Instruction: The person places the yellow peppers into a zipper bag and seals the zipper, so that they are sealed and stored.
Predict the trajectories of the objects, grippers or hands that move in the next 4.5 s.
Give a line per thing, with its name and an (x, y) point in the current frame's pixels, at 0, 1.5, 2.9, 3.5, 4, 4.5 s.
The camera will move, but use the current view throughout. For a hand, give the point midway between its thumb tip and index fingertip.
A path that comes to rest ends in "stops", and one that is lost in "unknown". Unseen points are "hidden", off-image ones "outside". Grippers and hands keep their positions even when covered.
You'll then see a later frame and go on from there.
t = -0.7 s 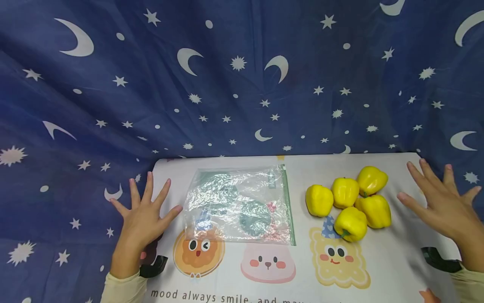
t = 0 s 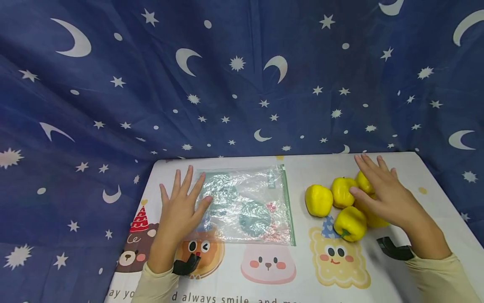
left hand: (209, 186) (275, 196) (279, 205) (279, 206) (273, 203) (271, 202)
right hand: (353, 173) (282, 198) (288, 212) stops

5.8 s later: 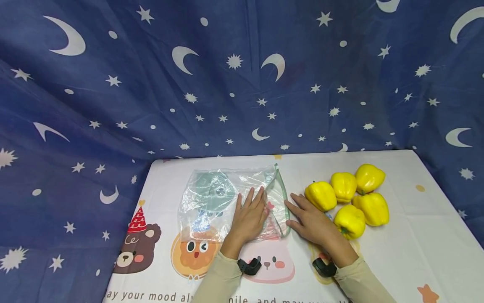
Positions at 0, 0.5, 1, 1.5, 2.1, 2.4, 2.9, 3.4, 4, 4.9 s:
yellow bell pepper: (321, 195) (321, 195) (321, 195) (321, 195) (320, 197) (320, 197) (319, 197) (317, 198) (312, 198) (301, 198)

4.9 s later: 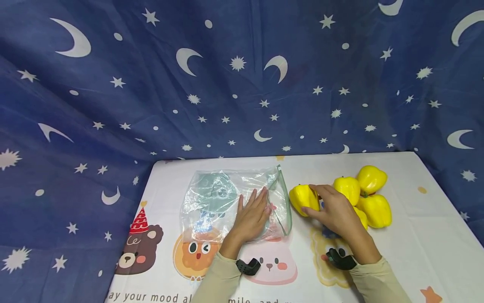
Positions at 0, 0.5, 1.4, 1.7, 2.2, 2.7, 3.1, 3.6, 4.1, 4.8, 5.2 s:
yellow bell pepper: (303, 199) (297, 199) (287, 199) (286, 199) (282, 200) (280, 202) (278, 203) (276, 204) (275, 204) (267, 209) (264, 211)
right hand: (306, 198) (299, 197) (292, 195) (290, 195) (288, 197) (287, 199) (287, 202) (286, 202) (285, 203) (281, 208) (281, 213)

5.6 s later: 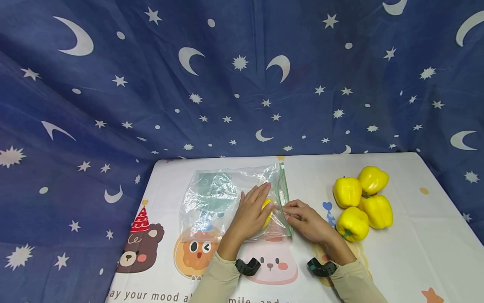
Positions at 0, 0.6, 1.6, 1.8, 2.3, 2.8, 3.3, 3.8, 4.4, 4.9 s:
right hand: (281, 212) (283, 207) (319, 187) (328, 184) (341, 182) (343, 184) (344, 185) (341, 187) (339, 187) (336, 185)

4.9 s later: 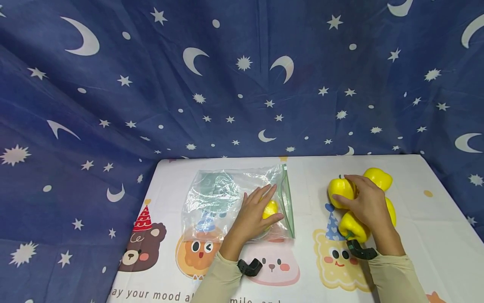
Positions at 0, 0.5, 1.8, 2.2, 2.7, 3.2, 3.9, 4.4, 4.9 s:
yellow bell pepper: (341, 193) (333, 192) (307, 194) (303, 195) (296, 194) (292, 193) (287, 194) (284, 194) (279, 194)
right hand: (339, 186) (331, 185) (308, 187) (306, 190) (299, 192) (295, 193) (291, 197) (290, 197) (287, 199)

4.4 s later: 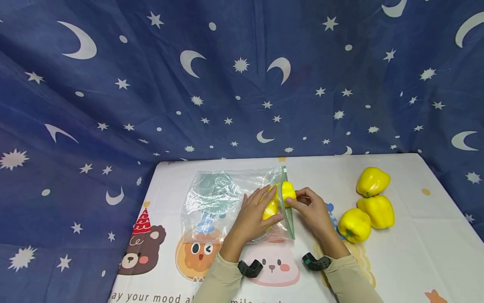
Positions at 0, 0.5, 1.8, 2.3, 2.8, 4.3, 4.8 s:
yellow bell pepper: (283, 194) (277, 195) (265, 191) (260, 190) stops
right hand: (289, 198) (286, 199) (281, 200) (279, 204) (282, 201) (312, 199) (333, 203)

